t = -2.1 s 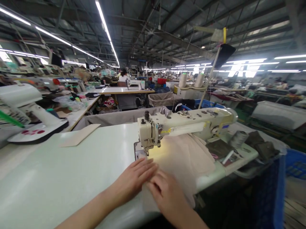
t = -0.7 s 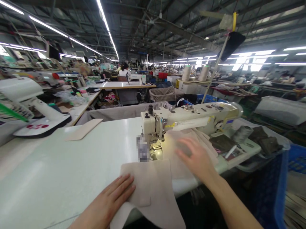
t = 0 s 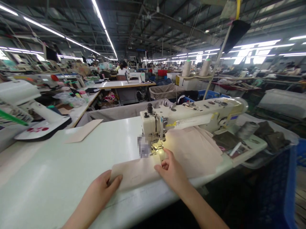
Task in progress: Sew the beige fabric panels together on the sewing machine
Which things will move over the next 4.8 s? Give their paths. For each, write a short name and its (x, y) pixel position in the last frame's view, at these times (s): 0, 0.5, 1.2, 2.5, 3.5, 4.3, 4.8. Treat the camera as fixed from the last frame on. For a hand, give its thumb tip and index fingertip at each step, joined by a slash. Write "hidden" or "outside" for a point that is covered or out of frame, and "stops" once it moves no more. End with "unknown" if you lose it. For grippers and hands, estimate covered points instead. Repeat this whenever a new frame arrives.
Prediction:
beige fabric panel: (139, 172) (139, 172) (140, 173) (140, 159) (148, 150) (148, 147) (143, 138)
left hand: (121, 175)/(117, 184) (122, 171)/(118, 179) (121, 169)/(117, 177) (138, 156)/(139, 152) (148, 146)/(150, 141) (151, 163)/(155, 161) (148, 154)/(153, 151)
right hand: (158, 166)/(161, 151) (159, 168)/(156, 166) (160, 168)/(156, 167) (156, 168)/(155, 165) (153, 168)/(152, 163) (153, 164)/(151, 158) (153, 164)/(151, 159)

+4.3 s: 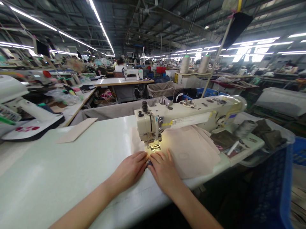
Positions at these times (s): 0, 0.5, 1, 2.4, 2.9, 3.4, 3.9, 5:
beige fabric panel: (143, 148) (139, 138) (138, 136) (126, 171) (126, 169) (126, 159) (125, 151) (134, 174)
left hand: (147, 164)/(151, 162) (144, 154)/(149, 151) (143, 154)/(148, 148) (147, 161)/(150, 154) (148, 169)/(152, 164) (148, 162)/(150, 160) (145, 152)/(149, 150) (130, 154)/(132, 154)
right hand: (149, 165)/(147, 158) (149, 164)/(147, 160) (149, 168)/(147, 161) (152, 165)/(149, 162) (153, 168)/(150, 164) (152, 160)/(149, 157) (151, 163)/(149, 161) (163, 164)/(155, 159)

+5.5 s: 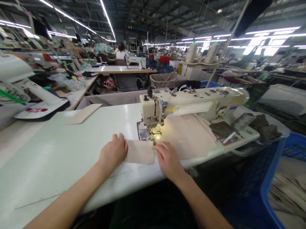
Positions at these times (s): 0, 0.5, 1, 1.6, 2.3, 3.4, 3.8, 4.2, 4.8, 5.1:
beige fabric panel: (134, 151) (126, 152) (129, 144) (128, 144) (129, 138) (128, 130) (148, 159) (147, 154) (145, 142) (145, 141)
left hand: (125, 140)/(121, 141) (146, 153)/(150, 150) (148, 144)/(152, 137) (148, 143)/(151, 138) (149, 146)/(150, 146) (145, 137)/(149, 134) (149, 154)/(154, 150) (148, 152)/(154, 148) (146, 141)/(152, 138) (145, 144)/(150, 139)
right hand: (159, 151)/(151, 150) (155, 160)/(149, 160) (156, 148)/(148, 148) (156, 148)/(149, 148) (155, 145)/(148, 143) (156, 146)/(149, 143) (156, 152)/(152, 152) (155, 149)/(152, 149) (152, 141)/(151, 141) (160, 141)/(156, 141)

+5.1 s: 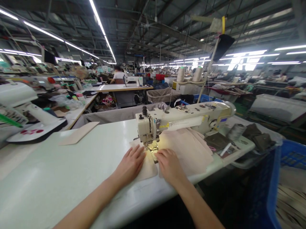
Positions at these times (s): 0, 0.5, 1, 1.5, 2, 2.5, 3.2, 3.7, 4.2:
beige fabric panel: (142, 159) (131, 136) hidden hidden hidden hidden hidden hidden hidden
beige fabric panel: (185, 152) (184, 153) (184, 151) (183, 151) (128, 186) (132, 170) (129, 175) (130, 174) (131, 173)
left hand: (143, 162)/(148, 157) (137, 153)/(138, 149) (162, 165)/(168, 160) (163, 158)/(165, 161) (106, 214)/(113, 210) (114, 172)/(109, 181) (113, 177)/(112, 181) (116, 176)/(112, 181) (117, 176)/(112, 182)
right hand: (158, 159)/(154, 158) (168, 175)/(170, 177) (172, 164)/(173, 170) (174, 168)/(175, 157) (162, 198)/(151, 201) (151, 159)/(155, 151) (149, 171)/(145, 167) (149, 171)/(147, 168) (149, 170)/(146, 169)

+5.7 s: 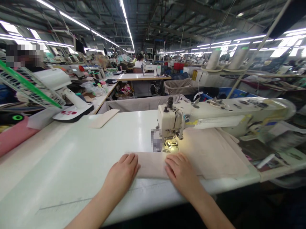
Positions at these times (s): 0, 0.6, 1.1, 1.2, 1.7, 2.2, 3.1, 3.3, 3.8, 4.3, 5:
beige fabric panel: (151, 165) (160, 146) (161, 145) (161, 145) (161, 145) (160, 140) (157, 131) (155, 131) (144, 158) (144, 151) (143, 142)
left hand: (136, 163)/(140, 159) (159, 138)/(161, 134) (159, 136)/(161, 133) (159, 136)/(161, 133) (160, 136)/(161, 132) (161, 146)/(163, 148) (160, 147)/(165, 144) (159, 148)/(163, 145) (165, 169)/(171, 165) (165, 158)/(166, 158) (162, 147)/(165, 146)
right hand: (167, 166)/(163, 165) (164, 166)/(163, 159) (164, 163)/(164, 157) (164, 163)/(164, 157) (164, 162)/(164, 158) (164, 160)/(164, 156) (164, 159)/(164, 152) (165, 162)/(164, 156) (170, 167)/(167, 162) (167, 156)/(166, 154) (165, 164)/(162, 158)

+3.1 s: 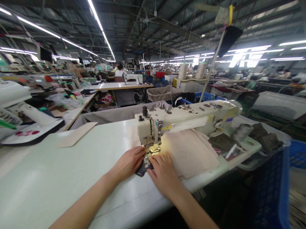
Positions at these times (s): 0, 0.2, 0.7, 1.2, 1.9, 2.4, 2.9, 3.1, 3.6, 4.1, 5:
beige fabric panel: (139, 141) (137, 141) (126, 173) (126, 164) (124, 155) (125, 163) (133, 175) (133, 176) (124, 178) (127, 167) (126, 165)
left hand: (143, 157)/(149, 153) (143, 159)/(146, 154) (148, 180)/(154, 174) (148, 167)/(149, 167) (145, 157)/(149, 156) (136, 152)/(143, 153) (123, 164)/(120, 164) (123, 166)/(121, 165) (148, 173)/(153, 163) (146, 164)/(151, 157) (148, 177)/(155, 172)
right hand: (148, 169)/(147, 162) (149, 172)/(147, 166) (154, 177)/(151, 172) (150, 165)/(149, 163) (149, 174)/(146, 168) (158, 167)/(153, 162) (163, 175)/(152, 175) (160, 180)/(152, 184) (159, 179)/(151, 180) (158, 169)/(149, 169) (158, 174)/(148, 170)

